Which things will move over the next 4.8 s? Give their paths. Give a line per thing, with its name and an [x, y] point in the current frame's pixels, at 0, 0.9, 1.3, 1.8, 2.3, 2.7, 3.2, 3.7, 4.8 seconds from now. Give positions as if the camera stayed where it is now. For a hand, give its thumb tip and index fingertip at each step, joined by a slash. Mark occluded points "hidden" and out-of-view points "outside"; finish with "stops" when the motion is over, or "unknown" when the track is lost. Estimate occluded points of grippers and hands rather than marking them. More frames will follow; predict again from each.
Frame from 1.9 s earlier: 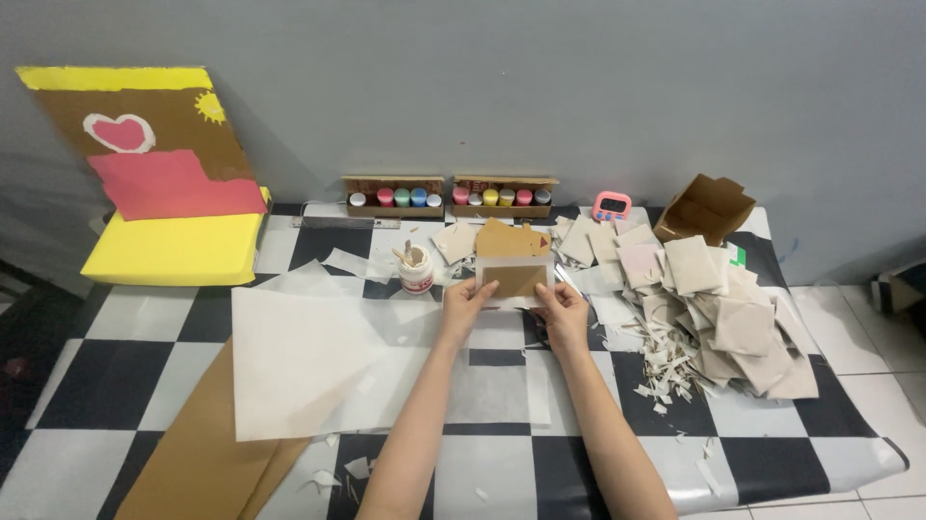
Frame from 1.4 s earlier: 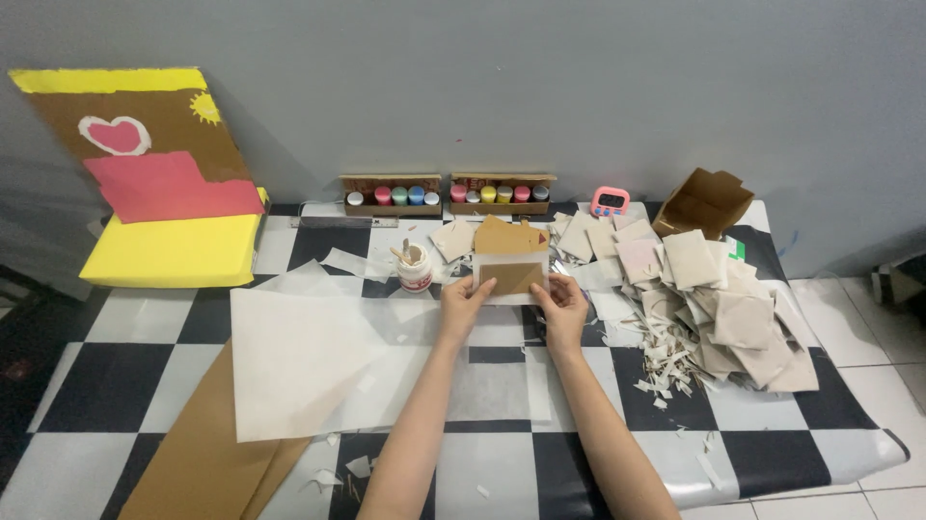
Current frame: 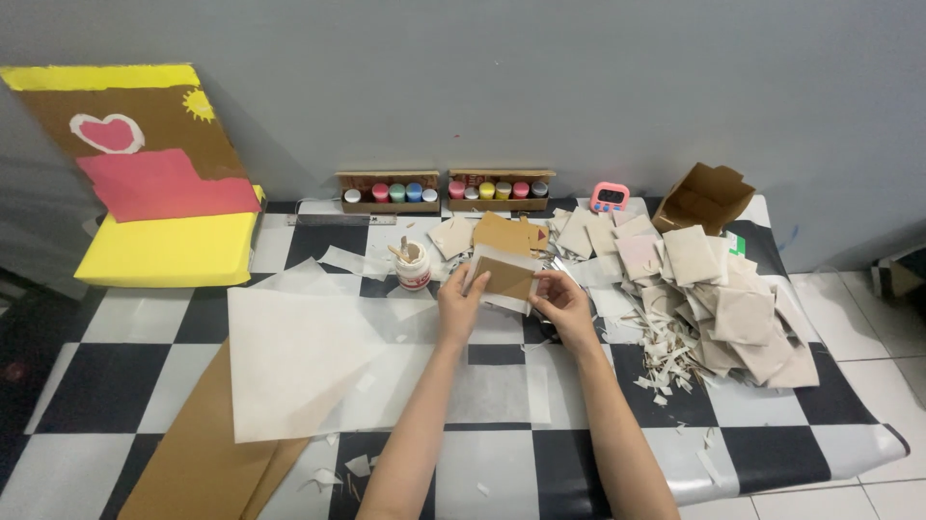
purple and metal stapler: [558, 267] [558, 267] [558, 267] [558, 272] [558, 277] [569, 263] [540, 287] [536, 300] [536, 302]
left hand: [487, 272]/[481, 264] [533, 303]/[506, 274] [529, 303]/[502, 271] [525, 300]/[498, 267] [522, 298]/[496, 265] [516, 298]/[488, 264] [515, 300]/[490, 265] [517, 306]/[497, 268] [524, 310]/[504, 272]
right hand: [528, 301]/[535, 276] [527, 295]/[540, 269] [527, 296]/[540, 273] [532, 291]/[541, 264] [552, 286]/[565, 271] [573, 272]/[569, 264] [530, 295]/[530, 279] [532, 310]/[533, 292] [528, 302]/[533, 314]

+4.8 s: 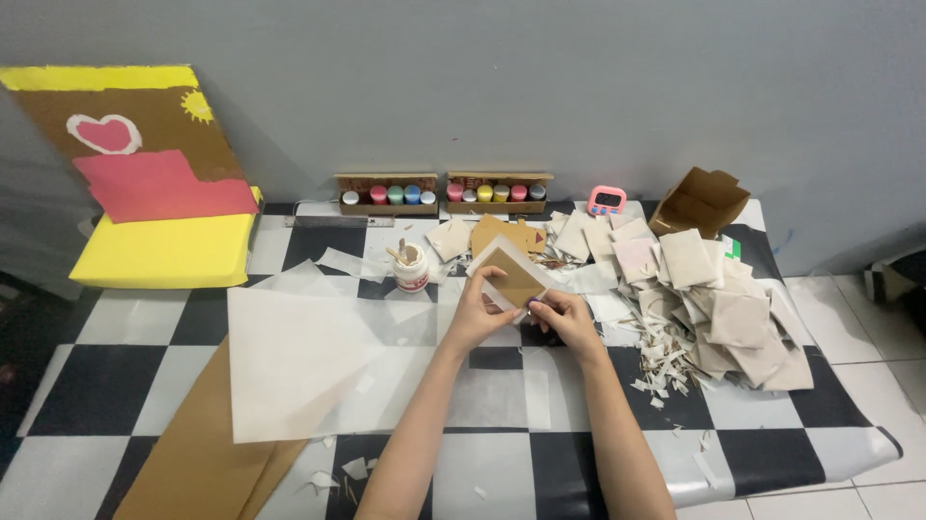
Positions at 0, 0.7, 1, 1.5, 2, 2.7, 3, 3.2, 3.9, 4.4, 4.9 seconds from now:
brown cardboard rectangle with white paper border: [509, 277] [498, 266] [488, 267] [491, 260] [501, 253] [512, 260] [512, 261] [509, 264] [522, 262] [519, 265] [512, 264]
purple and metal stapler: [534, 305] [546, 289] [554, 284] [555, 283] [568, 285] stops
left hand: [521, 313]/[502, 274] [484, 279]/[481, 266] [483, 278]/[448, 246] [468, 272]/[465, 261] [490, 281]/[476, 267] [506, 287]/[494, 271] [507, 288]/[498, 274] [507, 291]/[500, 274] [500, 292]/[495, 278] [515, 311]/[515, 294] [513, 300]/[506, 299]
right hand: [526, 304]/[530, 317] [553, 287]/[541, 280] [545, 295]/[556, 264] [553, 297]/[556, 266] [522, 299]/[527, 287] [517, 306]/[517, 296] [519, 304]/[518, 300] [519, 300]/[524, 301] [538, 289]/[545, 292] stops

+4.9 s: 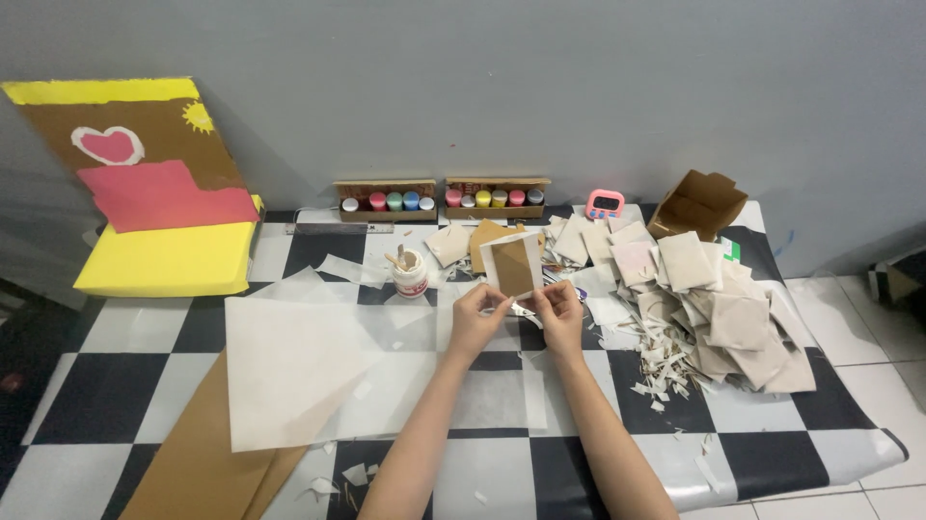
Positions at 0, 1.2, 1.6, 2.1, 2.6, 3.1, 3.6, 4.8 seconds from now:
purple and metal stapler: [577, 293] [577, 293] [552, 283] [541, 297] [519, 306] stops
left hand: [513, 303]/[506, 303] [515, 305]/[507, 293] [505, 297]/[497, 284] [505, 297]/[497, 285] [511, 300]/[503, 285] stops
right hand: [535, 291]/[539, 293] [524, 298]/[526, 292] [539, 292]/[554, 270] [534, 304]/[542, 288] [508, 314]/[514, 295] [514, 308]/[517, 302] [514, 302]/[520, 313] [519, 299]/[519, 307]

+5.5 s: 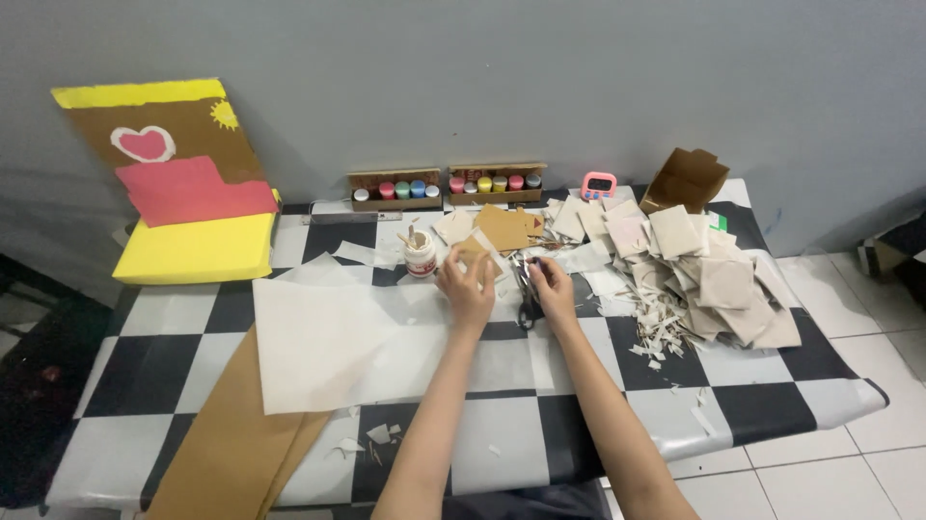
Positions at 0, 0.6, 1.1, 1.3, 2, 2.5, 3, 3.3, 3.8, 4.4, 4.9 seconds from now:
purple and metal stapler: [532, 270] [528, 271] [541, 264] [534, 278] [502, 289] [481, 279] [503, 286] [512, 289] [519, 293] stops
large translucent white paper sheet: [394, 342] [394, 342] [394, 342] [394, 342] [394, 342] [394, 342] [409, 333] stops
left hand: [490, 260]/[488, 253] [523, 278]/[523, 276] [496, 278]/[503, 263] [509, 291]/[519, 285] [509, 284]/[515, 291] [481, 261]/[495, 270] [500, 276]/[509, 281] [515, 292]/[518, 290] [520, 298]/[524, 296] stops
right hand: [532, 266]/[528, 262] [529, 268]/[524, 262] [590, 246]/[576, 240] [570, 243]/[559, 233] [527, 260]/[527, 244] [535, 376]/[535, 358] [551, 294]/[545, 283] [538, 285]/[541, 275] [547, 289]/[541, 276] [544, 286]/[545, 282] [544, 285]/[538, 283]

